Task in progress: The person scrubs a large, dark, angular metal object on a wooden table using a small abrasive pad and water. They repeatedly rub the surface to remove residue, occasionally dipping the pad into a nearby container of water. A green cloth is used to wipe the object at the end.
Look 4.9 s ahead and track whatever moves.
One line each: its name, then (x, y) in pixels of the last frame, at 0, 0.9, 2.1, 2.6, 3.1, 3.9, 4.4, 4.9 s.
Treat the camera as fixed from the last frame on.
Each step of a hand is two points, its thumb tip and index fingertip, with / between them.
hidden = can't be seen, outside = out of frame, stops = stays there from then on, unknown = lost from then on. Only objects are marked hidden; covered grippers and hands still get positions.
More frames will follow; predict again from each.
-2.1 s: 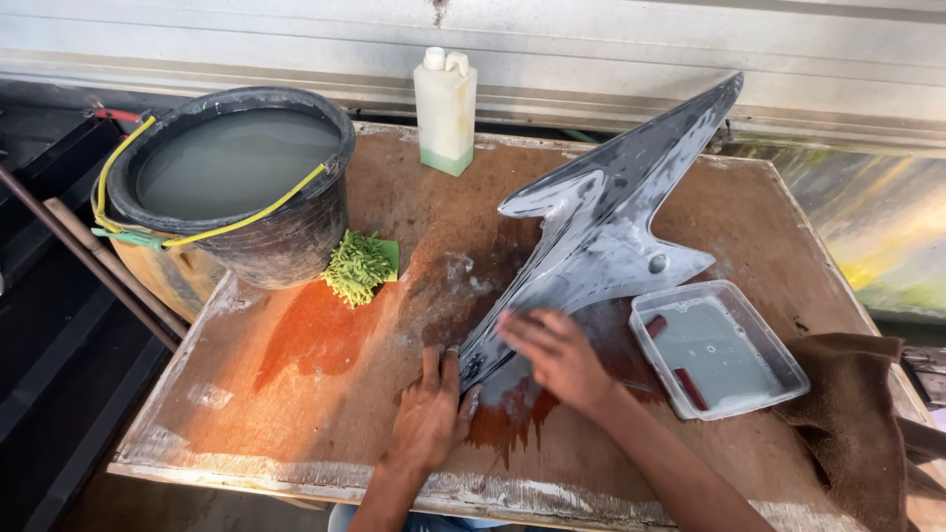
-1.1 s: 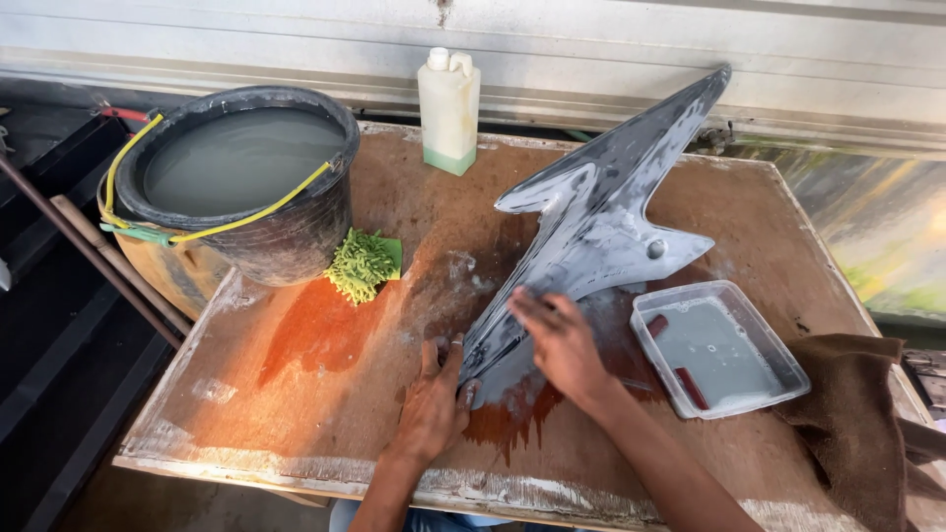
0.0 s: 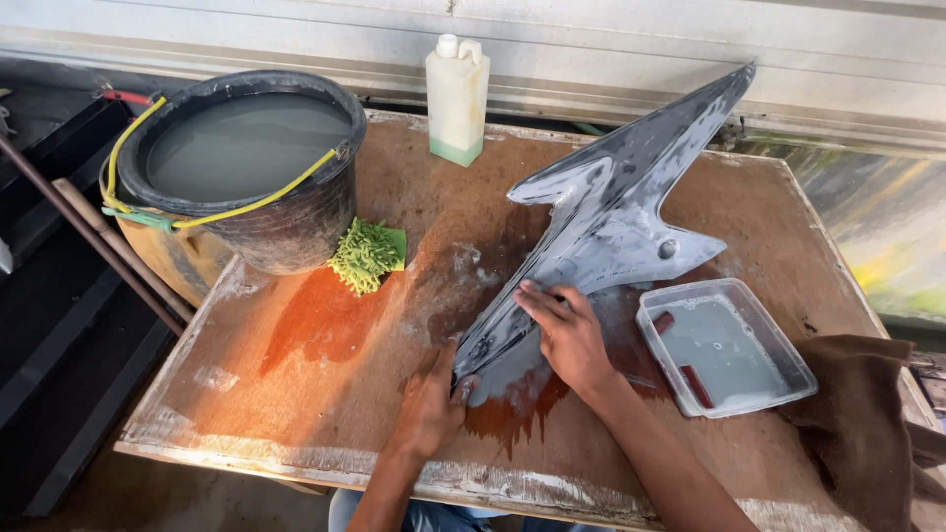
small abrasive pad: (526, 290) (518, 313) (522, 313) (542, 294) (530, 306) (540, 297) (525, 303) (506, 318)
right hand: (540, 321)/(506, 301) (532, 343)/(504, 318) (543, 339)/(509, 314) (556, 328)/(526, 302) (545, 339)/(521, 308) (552, 329)/(523, 303) (544, 336)/(513, 310) (525, 343)/(494, 325)

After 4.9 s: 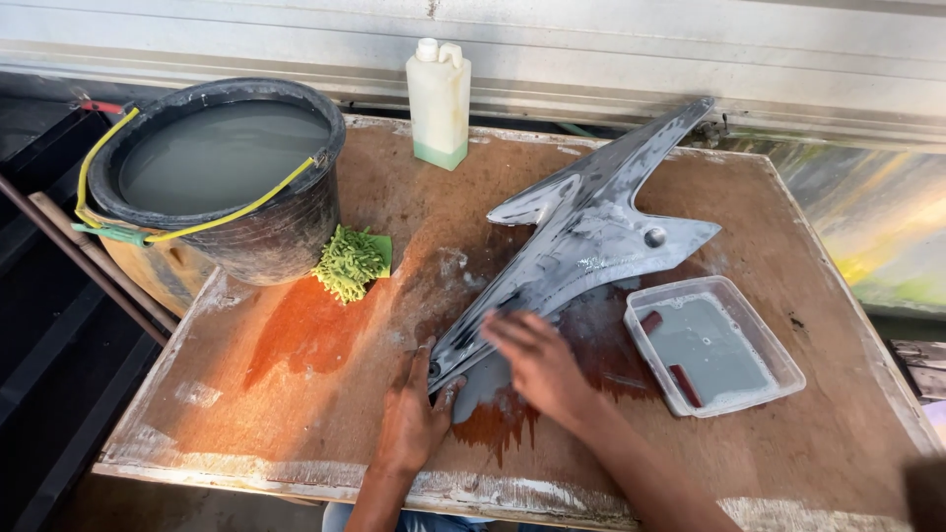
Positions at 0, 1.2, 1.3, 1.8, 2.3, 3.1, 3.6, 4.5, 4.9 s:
small abrasive pad: (492, 322) (534, 302) (535, 302) (514, 318) (480, 345) (538, 304) (547, 303) (542, 314) (516, 329)
left hand: (457, 388)/(428, 337) (458, 386)/(430, 341) (458, 386)/(430, 339) (455, 382)/(426, 341) (453, 383)/(424, 338) (455, 379)/(426, 340) (457, 381)/(427, 341) (455, 381)/(425, 341) (440, 374)/(428, 341)
right hand: (511, 348)/(480, 330) (550, 332)/(515, 303) (554, 334)/(523, 303) (533, 345)/(502, 318) (508, 361)/(473, 344) (549, 331)/(527, 307) (561, 331)/(537, 307) (555, 335)/(531, 314) (532, 351)/(501, 329)

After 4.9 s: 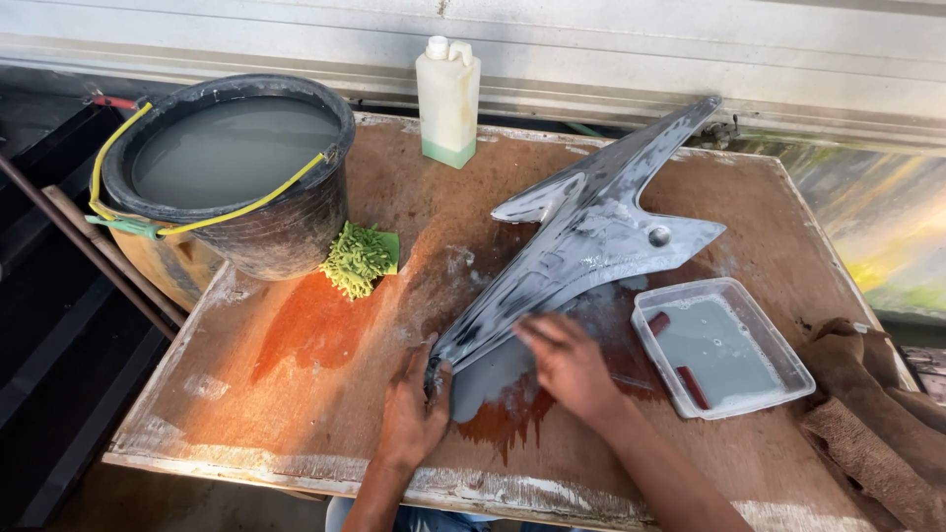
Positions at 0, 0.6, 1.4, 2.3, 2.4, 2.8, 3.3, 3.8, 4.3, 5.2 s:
gray angular fairing panel: (596, 232) (598, 231) (607, 228) (612, 228) (611, 227) (613, 229) (614, 229) (640, 218) (680, 220) (678, 200)
small abrasive pad: (523, 325) (522, 316) (531, 299) (533, 297) (508, 322) (526, 308) (495, 326) (492, 334) (523, 311) (568, 282)
left hand: (447, 370)/(436, 337) (459, 368)/(447, 351) (471, 373)/(455, 347) (475, 374)/(460, 347) (474, 375)/(461, 347) (474, 376)/(460, 346) (470, 375)/(460, 347) (465, 379)/(463, 357) (460, 392)/(466, 364) (497, 380)/(504, 351)
right hand: (539, 348)/(508, 325) (544, 339)/(512, 318) (552, 331)/(517, 303) (546, 331)/(522, 304) (532, 346)/(501, 322) (544, 333)/(515, 306) (524, 348)/(492, 326) (515, 356)/(487, 335) (536, 336)/(512, 316) (579, 318)/(555, 290)

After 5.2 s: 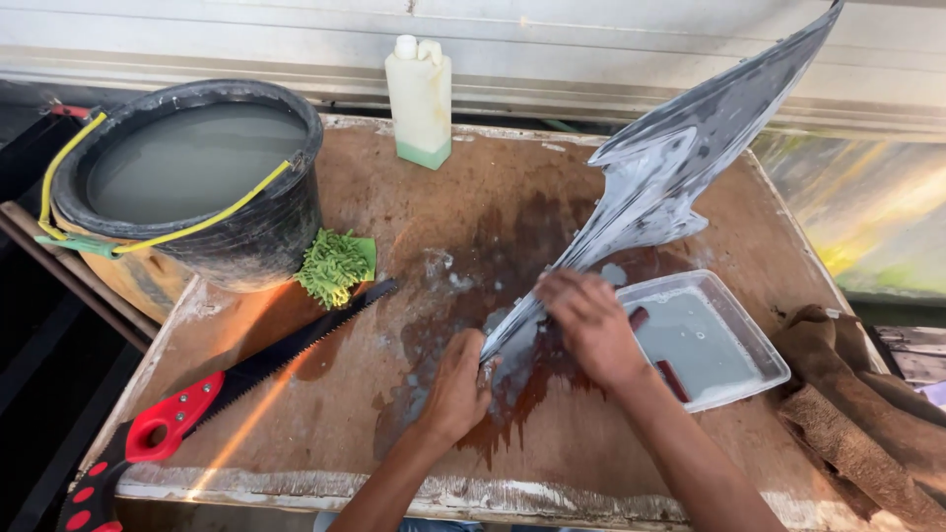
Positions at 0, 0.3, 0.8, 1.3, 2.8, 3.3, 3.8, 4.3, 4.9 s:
small abrasive pad: (547, 281) (542, 283) (513, 320) (517, 315) (509, 329) (543, 284) (523, 303) (496, 334) (513, 304)
right hand: (559, 316)/(533, 289) (556, 318)/(532, 289) (533, 345)/(506, 323) (542, 329)/(511, 315) (539, 346)/(505, 325) (564, 320)/(528, 301) (544, 327)/(515, 308) (522, 350)/(491, 334) (532, 326)/(502, 310)

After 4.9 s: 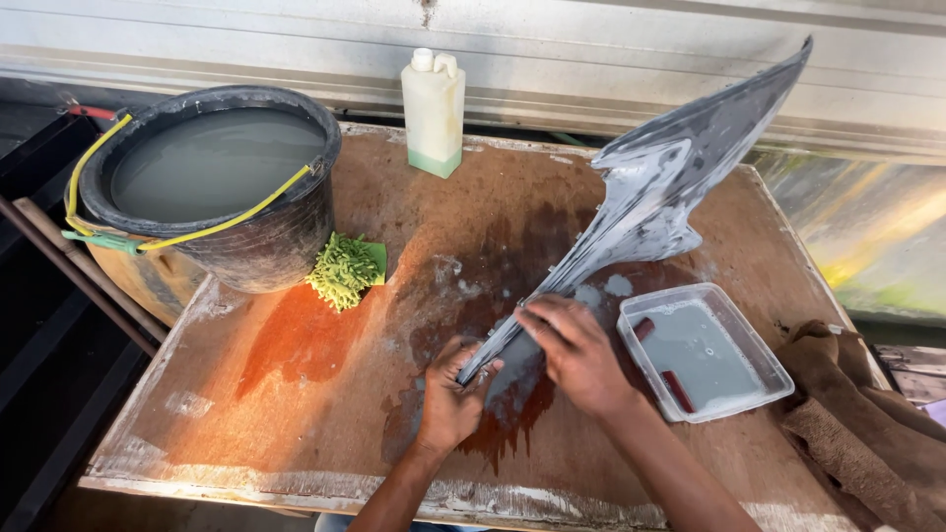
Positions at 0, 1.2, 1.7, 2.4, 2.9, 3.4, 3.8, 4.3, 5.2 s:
gray angular fairing panel: (650, 202) (660, 205) (663, 205) (661, 199) (657, 202) (668, 203) (666, 205) (671, 205) (677, 202)
small abrasive pad: (525, 309) (537, 296) (557, 283) (500, 336) (498, 345) (503, 335) (516, 331) (541, 301) (596, 240)
right hand: (543, 331)/(514, 315) (560, 326)/(524, 305) (577, 316)/(545, 290) (530, 361)/(498, 343) (525, 366)/(496, 347) (526, 351)/(500, 340) (546, 344)/(514, 329) (574, 325)/(541, 303) (624, 268)/(589, 245)

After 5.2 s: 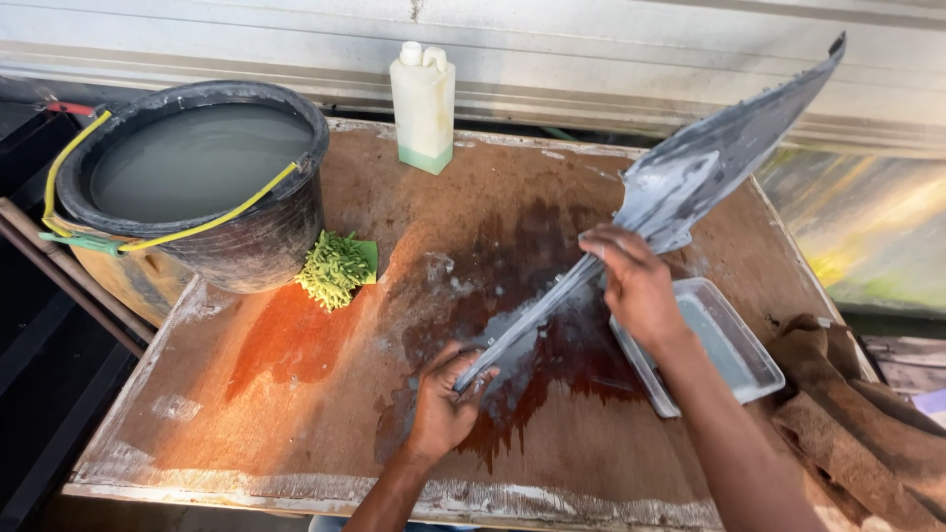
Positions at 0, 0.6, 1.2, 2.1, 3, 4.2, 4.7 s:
gray angular fairing panel: (668, 201) (666, 198) (662, 205) (629, 199) (612, 209) (609, 235) (606, 232)
small abrasive pad: (588, 239) (596, 240) (524, 314) (480, 338) (482, 326) (478, 346) (477, 346)
left hand: (492, 379)/(500, 363) (491, 379)/(499, 365) (493, 382)/(501, 357) (489, 390)/(500, 350) (478, 387)/(487, 343) (471, 381)/(461, 333) (466, 375)/(461, 339)
right hand: (615, 267)/(581, 244) (622, 263)/(587, 242) (548, 333)/(515, 320) (519, 347)/(486, 337) (514, 339)/(479, 329) (503, 361)/(472, 355) (503, 361)/(475, 354)

